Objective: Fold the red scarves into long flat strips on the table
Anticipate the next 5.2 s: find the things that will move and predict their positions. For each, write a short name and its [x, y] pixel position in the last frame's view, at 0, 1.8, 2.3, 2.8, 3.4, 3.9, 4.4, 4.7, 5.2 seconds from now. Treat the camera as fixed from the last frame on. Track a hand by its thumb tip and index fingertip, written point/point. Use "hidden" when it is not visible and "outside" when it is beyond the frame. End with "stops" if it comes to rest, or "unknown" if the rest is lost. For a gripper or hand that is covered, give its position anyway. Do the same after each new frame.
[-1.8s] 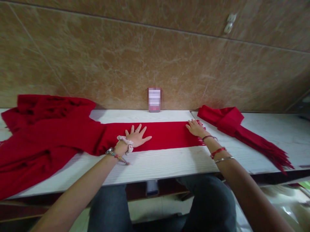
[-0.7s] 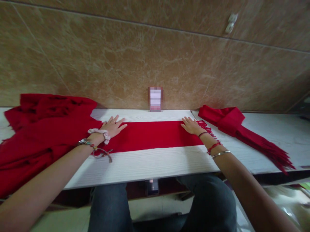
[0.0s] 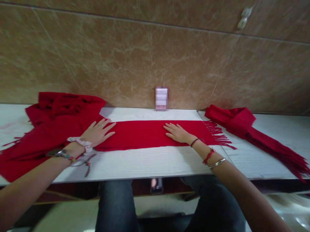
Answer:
left hand: [112, 132]/[115, 124] [102, 148]/[107, 149] [129, 139]/[133, 133] [133, 141]/[136, 131] [139, 138]/[140, 128] [151, 128]/[150, 121] unknown
right hand: [166, 134]/[163, 127] [145, 147]/[143, 149] [143, 149]/[139, 144] [148, 140]/[145, 131] [176, 138]/[174, 133] [160, 129]/[160, 122] [197, 124]/[197, 121] [181, 125]/[181, 118] [186, 129]/[185, 123]

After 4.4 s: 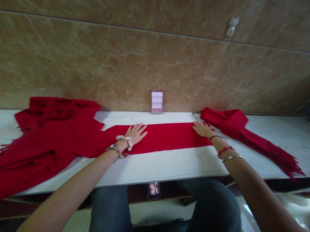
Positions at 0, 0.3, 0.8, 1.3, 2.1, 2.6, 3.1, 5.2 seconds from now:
red fringed scarf: [147, 138] [147, 138] [148, 138] [147, 139] [147, 138] [147, 139] [148, 139] [134, 139]
right hand: [193, 127]/[193, 123] [177, 129]/[177, 121] [182, 132]/[181, 126] [179, 130]/[179, 123] [182, 136]/[182, 129] [166, 142]/[166, 132] [182, 132]/[182, 125] [166, 134]/[165, 128]

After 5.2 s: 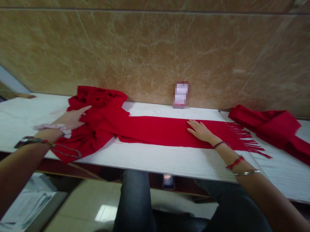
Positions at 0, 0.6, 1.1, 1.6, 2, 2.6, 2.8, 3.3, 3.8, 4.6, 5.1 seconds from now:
right hand: [188, 129]/[186, 122] [189, 130]/[188, 123] [190, 130]/[188, 123] [189, 130]/[187, 123] [175, 138]/[170, 132] [155, 137]/[153, 135] [154, 137]/[152, 137] [154, 138]/[153, 138] [155, 136]/[155, 136] [155, 141]/[154, 140] [154, 140]/[157, 139]

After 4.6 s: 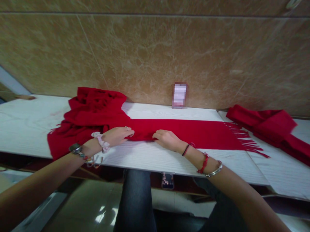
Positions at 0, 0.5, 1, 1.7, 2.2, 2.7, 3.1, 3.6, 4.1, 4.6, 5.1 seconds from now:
left hand: [126, 137]/[130, 138] [127, 138]/[133, 136] [127, 138]/[133, 138] [127, 141]/[137, 141] [125, 140]/[140, 140] [125, 143]/[137, 141] [126, 143]/[138, 141] [126, 143]/[138, 138] [126, 143]/[137, 139] [131, 144]/[138, 136] [138, 134]/[141, 131]
right hand: [154, 141]/[153, 140] [153, 140]/[155, 139] [153, 140]/[152, 138] [152, 145]/[146, 144] [152, 140]/[148, 140] [137, 124]/[133, 122] [139, 120]/[139, 119] [139, 118]/[140, 118] [146, 118]/[146, 117] [149, 128]/[149, 119] [171, 134]/[170, 124]

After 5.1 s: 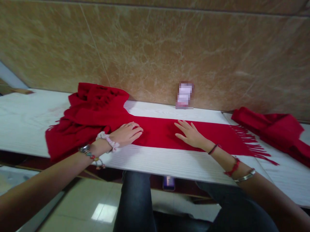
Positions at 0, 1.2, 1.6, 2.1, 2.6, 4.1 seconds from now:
red fringed scarf: [157, 133] [164, 132] [167, 132] [167, 133] [168, 133] [158, 133]
left hand: [142, 133]/[144, 131] [167, 128]/[167, 121] [168, 127]/[168, 121] [175, 128]/[174, 121] [173, 128]/[173, 121] [137, 144]/[140, 144]
right hand: [176, 135]/[174, 124] [197, 141]/[193, 132] [209, 132]/[207, 124] [191, 129]/[188, 122] [219, 126]/[218, 120] [164, 149]/[162, 149]

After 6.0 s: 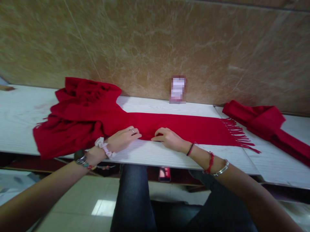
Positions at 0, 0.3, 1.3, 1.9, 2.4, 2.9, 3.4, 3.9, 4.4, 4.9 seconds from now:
red fringed scarf: [153, 127] [153, 127] [149, 127] [149, 127] [152, 127] [159, 127] stops
left hand: [131, 136]/[140, 137] [131, 139]/[142, 138] [135, 142]/[143, 140] [135, 142]/[144, 140] [142, 132]/[146, 130] [167, 126]/[167, 119] [166, 125]/[166, 119] unknown
right hand: [158, 139]/[151, 141] [156, 129]/[152, 130] [139, 113]/[139, 113] [142, 113]/[141, 113] [177, 133]/[172, 126] [183, 134]/[180, 126] [182, 134]/[178, 129] [184, 133]/[182, 132] stops

